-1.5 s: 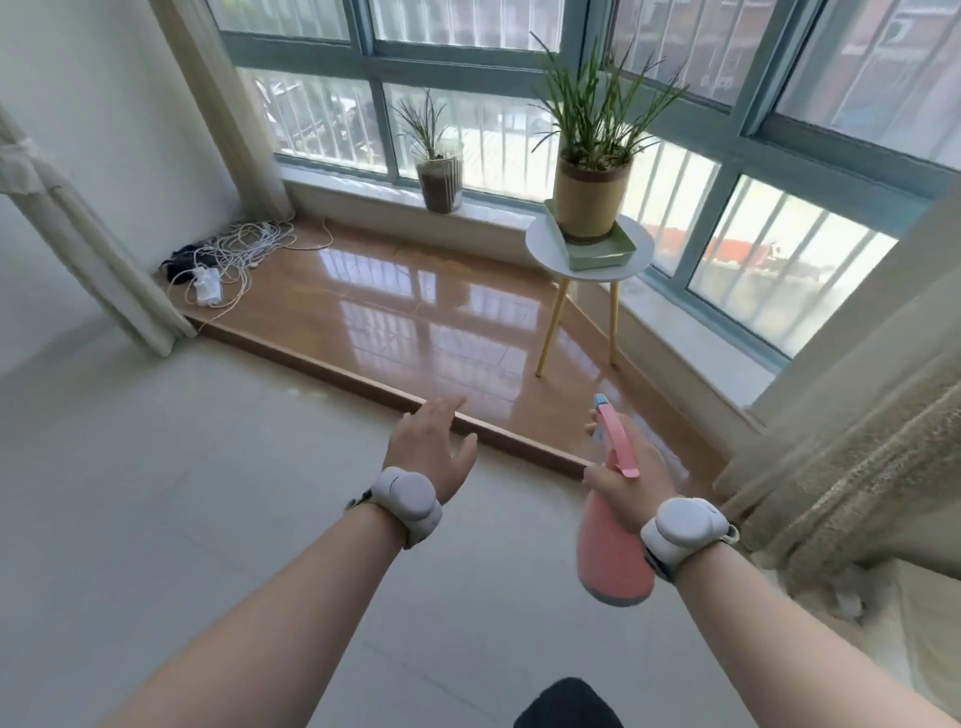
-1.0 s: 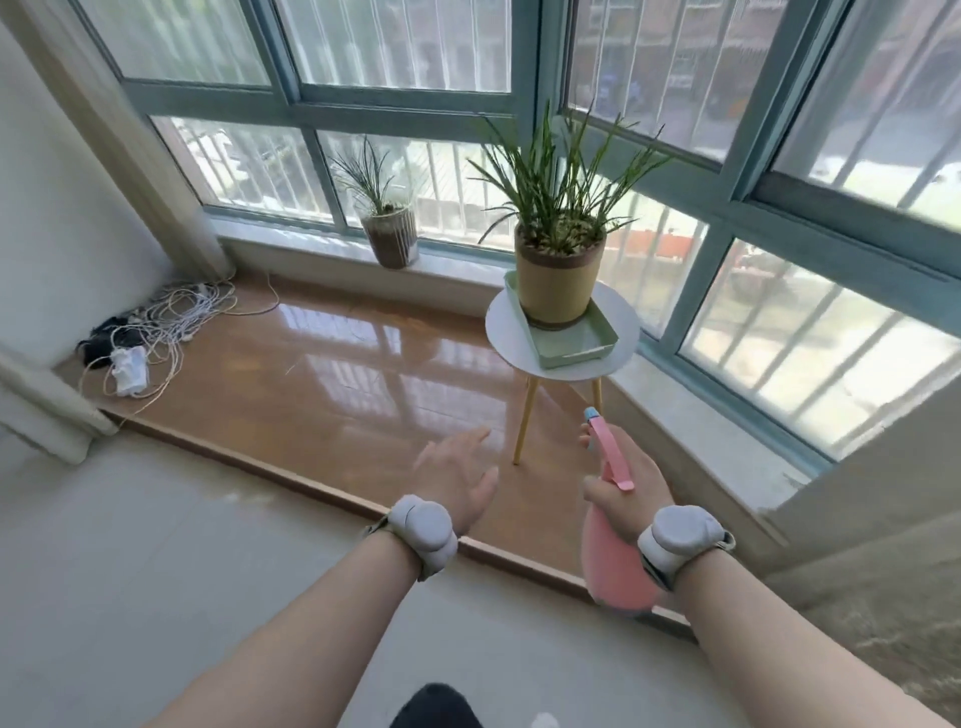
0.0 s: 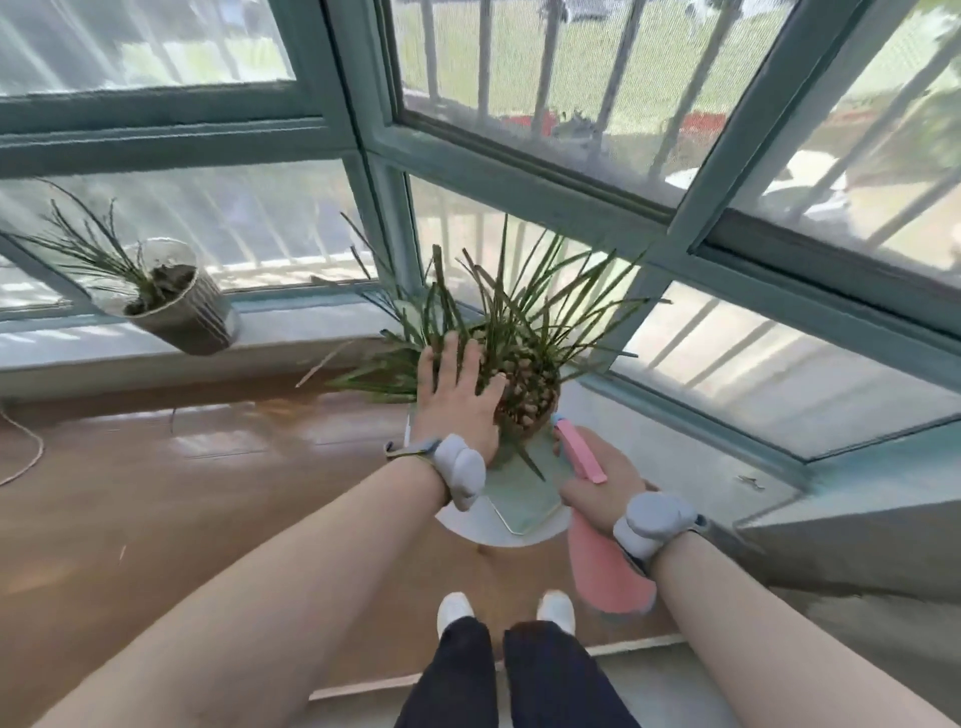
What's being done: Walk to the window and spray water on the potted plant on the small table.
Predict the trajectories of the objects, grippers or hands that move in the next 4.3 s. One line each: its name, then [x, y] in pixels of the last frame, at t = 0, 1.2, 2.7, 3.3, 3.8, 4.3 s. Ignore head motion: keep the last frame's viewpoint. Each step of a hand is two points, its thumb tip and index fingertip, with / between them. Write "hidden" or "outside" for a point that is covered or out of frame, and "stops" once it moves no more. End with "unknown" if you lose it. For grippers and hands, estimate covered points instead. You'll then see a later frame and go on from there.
pink spray bottle: [602, 533] [608, 496] [519, 560] [489, 559] [392, 525] [341, 515]
left hand: [488, 418]/[499, 368] [498, 438]/[499, 387] [434, 409]/[453, 387] [423, 374]/[457, 364] [392, 358]/[437, 355] [373, 339]/[413, 341]
right hand: [558, 476]/[548, 436] [569, 430]/[570, 428] [513, 457]/[500, 464] [483, 468]/[476, 478] [421, 440]/[412, 430] [388, 450]/[379, 443]

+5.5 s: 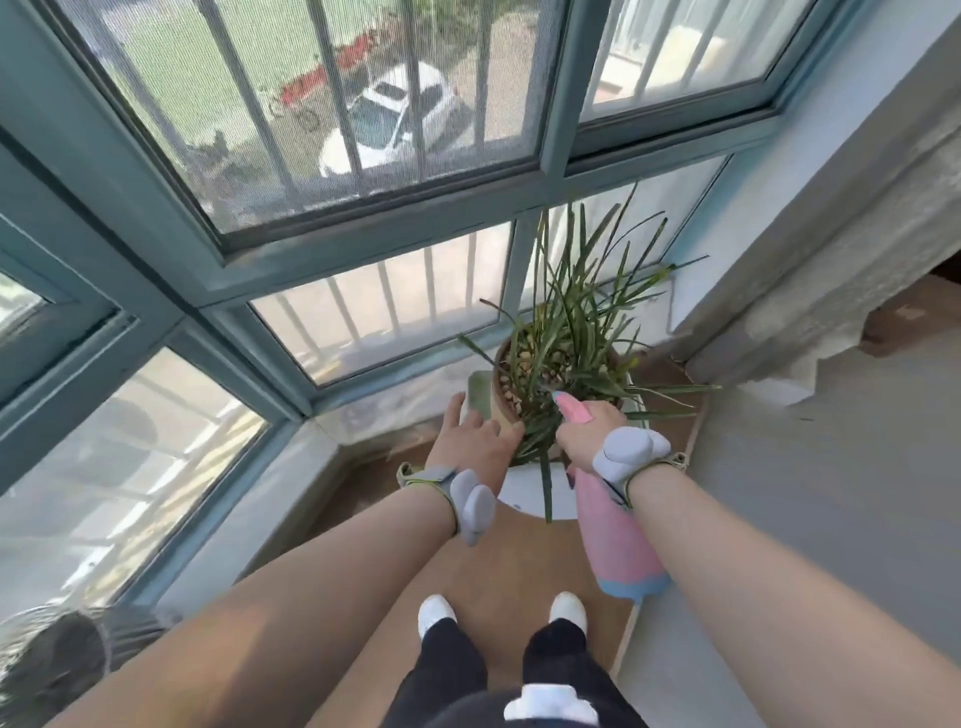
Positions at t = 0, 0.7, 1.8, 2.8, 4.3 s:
pink spray bottle: [608, 510] [603, 487] [591, 516] [618, 481] [728, 387]
left hand: [485, 447]/[514, 419] [487, 434]/[513, 417] [486, 455]/[517, 432] [511, 403]/[508, 388] [550, 352]/[545, 344]
right hand: [570, 412]/[559, 431] [562, 390]/[566, 418] [533, 444]/[539, 438] [569, 401]/[564, 389] [657, 340]/[672, 333]

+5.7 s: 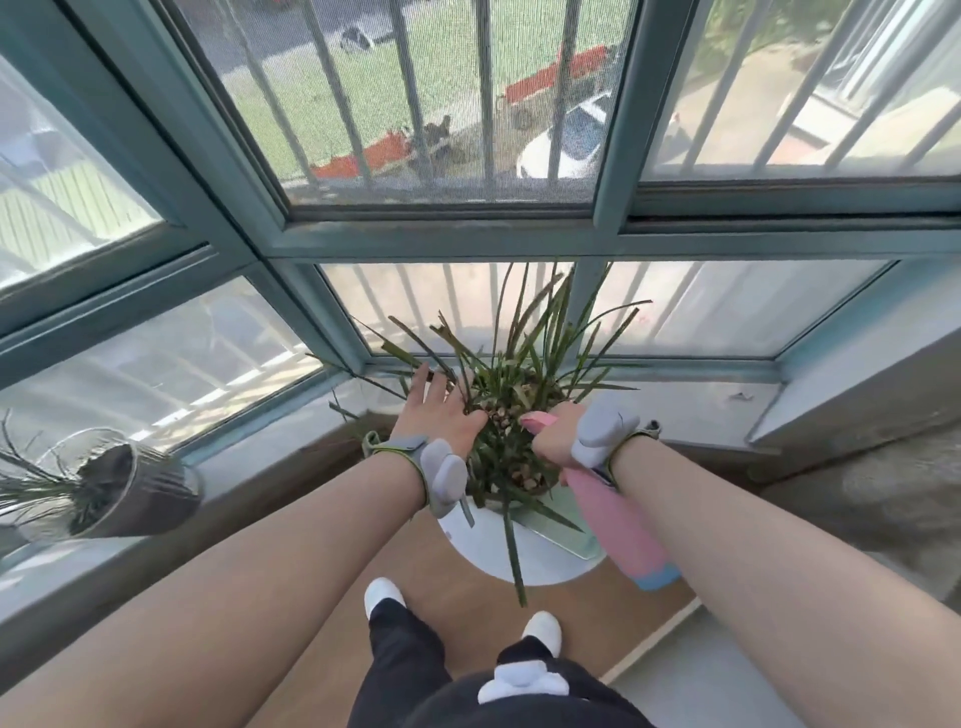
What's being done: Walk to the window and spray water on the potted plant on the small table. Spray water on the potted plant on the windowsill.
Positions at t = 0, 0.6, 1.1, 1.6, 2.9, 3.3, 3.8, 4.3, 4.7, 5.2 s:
pink spray bottle: [607, 507] [649, 542] [640, 534] [642, 541] [523, 678] [507, 679] [558, 651] [373, 662] [70, 674] [41, 603]
left hand: [464, 429]/[478, 407] [473, 449]/[508, 415] [509, 490]/[523, 426] [504, 487]/[517, 424] [379, 571]/[420, 514] [371, 578]/[397, 522] [424, 553]/[447, 504] [259, 580]/[277, 519] outside outside
right hand: [532, 442]/[530, 429] [591, 463]/[583, 462] [581, 445]/[576, 450] [573, 467]/[574, 458] [492, 577]/[491, 542] [485, 582]/[486, 539] [530, 553]/[536, 540] [329, 574]/[330, 565] [33, 607]/[34, 604] [9, 566]/[11, 556]

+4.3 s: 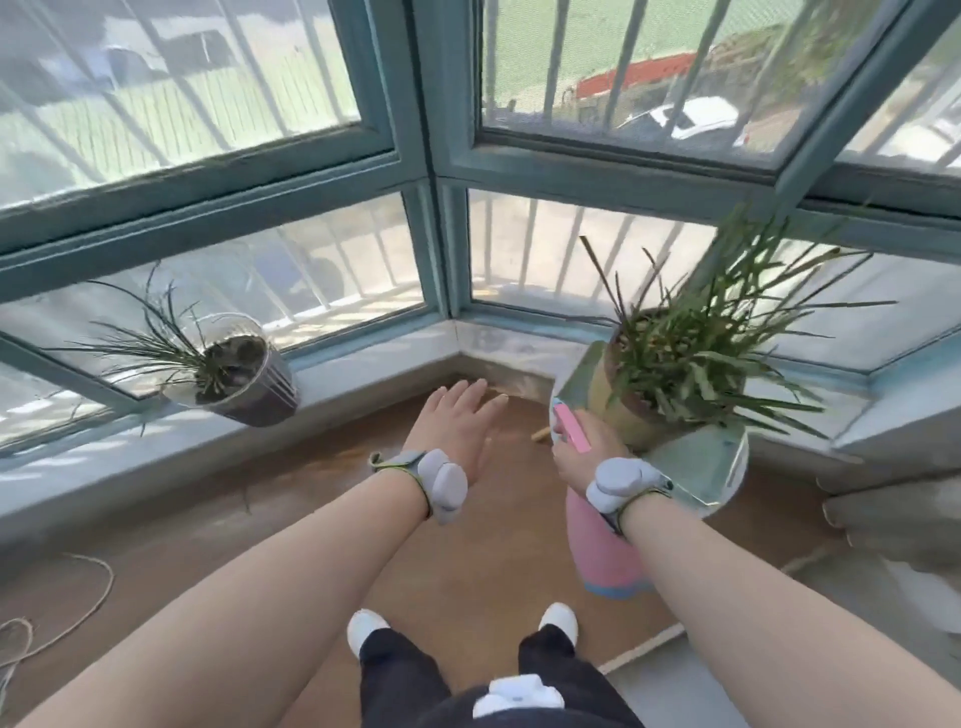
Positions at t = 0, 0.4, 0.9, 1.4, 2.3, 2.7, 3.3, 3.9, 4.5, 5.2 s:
pink spray bottle: [596, 518] [327, 477] [270, 425] [261, 393] [230, 413] [224, 418] [259, 401] [256, 385] [232, 375] [259, 372]
left hand: [485, 435]/[502, 387] [208, 429]/[215, 391] [163, 440]/[166, 409] [201, 431]/[195, 412] [211, 434]/[201, 407] unknown
right hand: [558, 438]/[549, 434] [296, 416]/[293, 415] [241, 390]/[238, 383] [231, 373]/[229, 365] [207, 389]/[208, 395] [200, 392]/[200, 398] [237, 375]/[239, 381] [231, 360]/[236, 366] [209, 350]/[209, 353] [240, 345]/[237, 348]

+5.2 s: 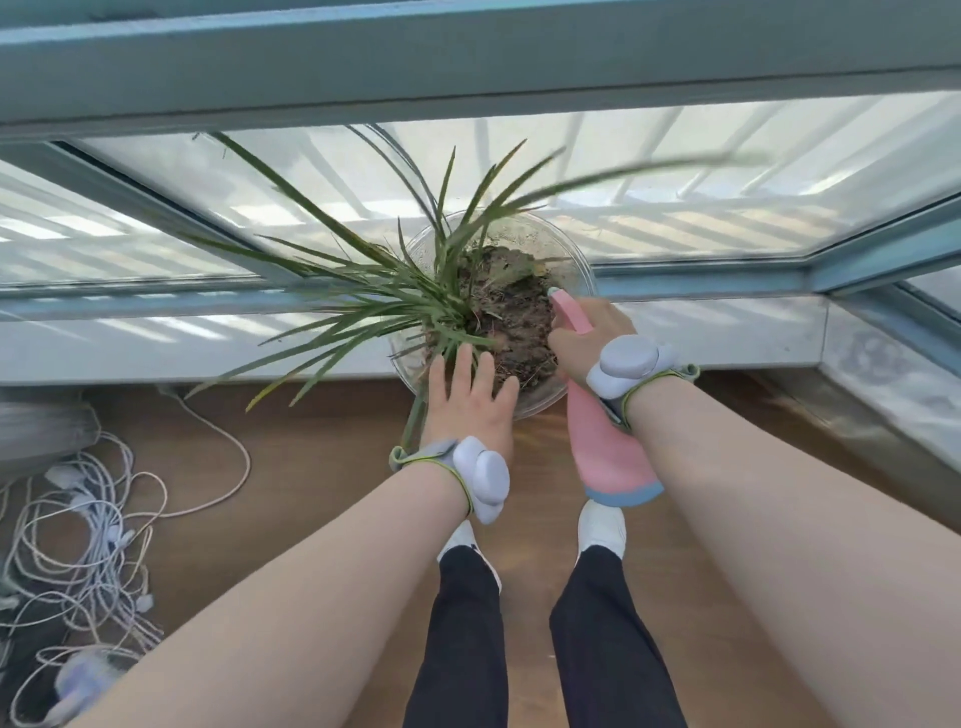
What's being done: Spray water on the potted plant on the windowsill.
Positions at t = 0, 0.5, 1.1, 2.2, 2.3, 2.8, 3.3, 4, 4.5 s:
pink spray bottle: [604, 420] [620, 475] [600, 529] [528, 502] [521, 498] [508, 499] [501, 499] [562, 530] [599, 526]
left hand: [499, 411]/[510, 367] [501, 473]/[514, 409] [473, 478]/[474, 404] [447, 460]/[453, 403] [442, 455]/[452, 400] [427, 365]/[405, 310] [367, 290]/[393, 302] [434, 399]/[449, 388] [467, 459]/[454, 399]
right hand: [563, 330]/[560, 340] [585, 373]/[583, 383] [570, 424]/[563, 434] [472, 413]/[471, 419] [466, 411]/[466, 417] [452, 408]/[456, 415] [451, 409]/[452, 419] [511, 443]/[509, 447] [555, 433]/[549, 438]

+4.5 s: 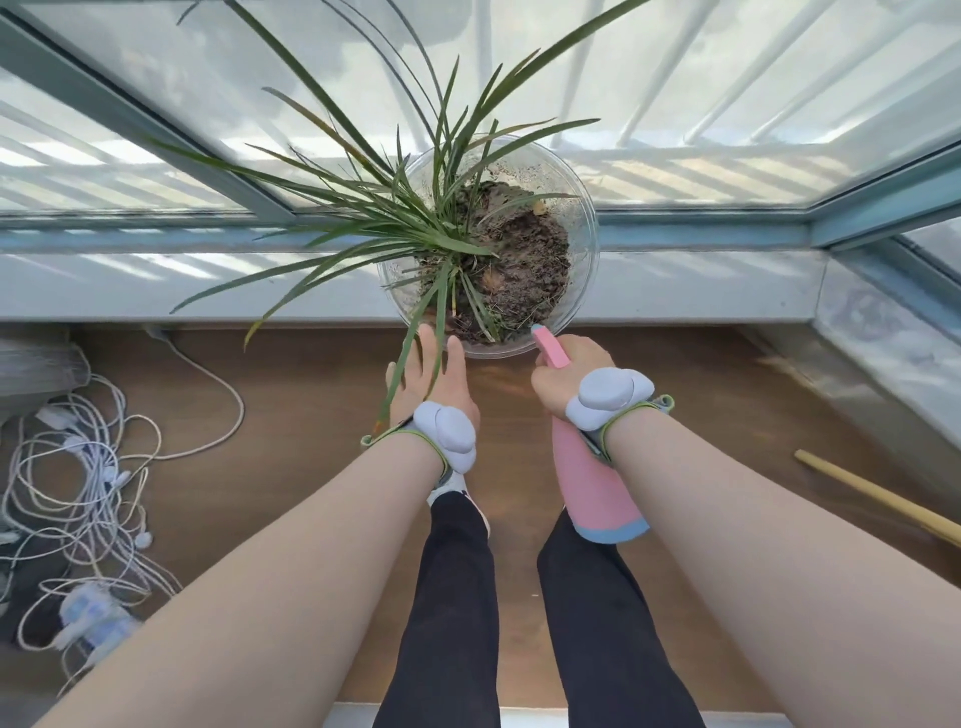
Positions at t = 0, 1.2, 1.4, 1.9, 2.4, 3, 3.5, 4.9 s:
pink spray bottle: [587, 456] [551, 374] [565, 363] [615, 414] [600, 438] [616, 459] [591, 426] [497, 437]
left hand: [460, 396]/[449, 336] [456, 408]/[451, 334] [455, 412]/[453, 335] [498, 424]/[483, 348] [490, 422]/[484, 349] [481, 405]/[469, 345] [470, 381]/[449, 325] [376, 254]/[395, 218]
right hand: [549, 367]/[542, 372] [513, 293]/[506, 299] [540, 276]/[533, 284] [589, 316]/[585, 329] [565, 348]/[552, 354] [563, 367]/[553, 366] [539, 341]/[530, 348] [455, 320]/[468, 353]

